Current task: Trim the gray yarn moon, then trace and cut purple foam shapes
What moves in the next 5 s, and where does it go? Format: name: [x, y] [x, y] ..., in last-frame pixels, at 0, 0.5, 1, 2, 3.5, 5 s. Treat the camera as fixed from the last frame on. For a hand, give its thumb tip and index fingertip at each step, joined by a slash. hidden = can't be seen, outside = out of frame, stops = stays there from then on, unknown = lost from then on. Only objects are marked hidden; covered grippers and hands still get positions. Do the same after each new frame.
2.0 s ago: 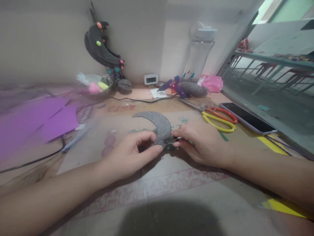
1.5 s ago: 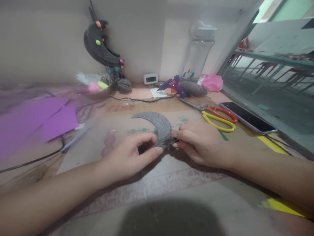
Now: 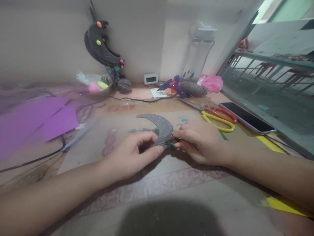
gray yarn crescent moon: [164, 127] [164, 128] [165, 127] [164, 126] [166, 132] [162, 158]
small thread snips: [176, 140] [175, 142] [174, 141] [174, 141] [184, 128] [179, 120]
left hand: [163, 147]/[156, 156] [162, 148]/[153, 156] [163, 148]/[154, 156] [162, 147]/[155, 155] [159, 136]/[153, 154] [155, 144]/[164, 144]
right hand: [176, 143]/[174, 141] [176, 144]/[175, 143] [176, 141]/[175, 144] [175, 141]/[175, 143] [172, 132]/[178, 141] [169, 122]/[167, 124]

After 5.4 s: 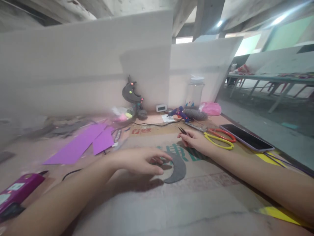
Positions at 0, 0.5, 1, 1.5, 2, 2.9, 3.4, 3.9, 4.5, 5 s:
gray yarn crescent moon: [179, 168] [177, 165] [124, 110] [131, 128] stops
notched purple foam sheet: [104, 140] [104, 140] [104, 140] [104, 140] [104, 140] [104, 140] [105, 133] [125, 145] [156, 164] [156, 164]
left hand: [160, 171]/[171, 160] [171, 165]/[175, 156] [125, 114]/[125, 114] [132, 125]/[131, 124] [129, 129]/[127, 127] [122, 134]/[122, 132] [115, 143]/[115, 141] unknown
right hand: [178, 134]/[177, 138] [178, 135]/[177, 138] [179, 133]/[179, 136] [179, 135]/[179, 138] [182, 134]/[178, 133] [182, 134]/[182, 132] [184, 132]/[184, 133] [182, 138]/[180, 134] [184, 135]/[182, 132] [187, 133]/[184, 131]

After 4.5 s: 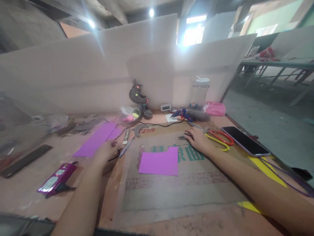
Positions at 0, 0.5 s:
left hand: [122, 144]/[118, 143] [127, 148]/[125, 144]

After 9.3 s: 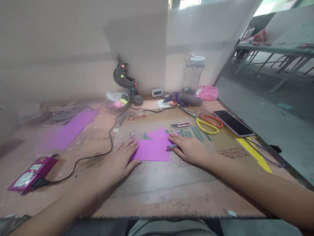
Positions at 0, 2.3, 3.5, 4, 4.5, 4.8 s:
lavender pen: [173, 146] [180, 135] [208, 140] [205, 144] [203, 145] [202, 145]
small purple foam piece: hidden [172, 142] [185, 146] stops
left hand: [140, 159]/[139, 145] [156, 134]/[156, 128] [188, 163]/[187, 154] [188, 166]/[187, 163] stops
right hand: [171, 147]/[168, 138] [172, 139]/[181, 139] [223, 114]/[226, 138] [221, 116]/[222, 141] [220, 116]/[220, 141] [215, 120]/[218, 142]

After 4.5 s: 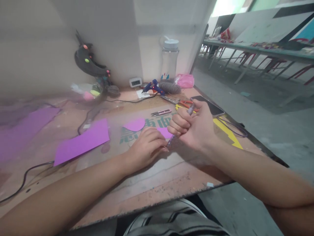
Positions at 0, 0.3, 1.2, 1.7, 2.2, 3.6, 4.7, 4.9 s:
lavender pen: [181, 126] [179, 126] [182, 124] [180, 126] [180, 126] [178, 126] [180, 115] [181, 113]
left hand: [169, 150]/[168, 148] [168, 150]/[167, 148] [167, 148]/[167, 148] [168, 149]/[167, 148] [167, 149]/[167, 148] [168, 149]/[167, 149] [169, 154]/[166, 139] [168, 153]/[166, 139]
right hand: [194, 93]/[196, 119] [189, 98]/[194, 120] [192, 96]/[195, 120] [190, 96]/[194, 119] [192, 97]/[196, 120] [188, 97]/[192, 120] [166, 112]/[166, 115] [168, 109]/[164, 114]

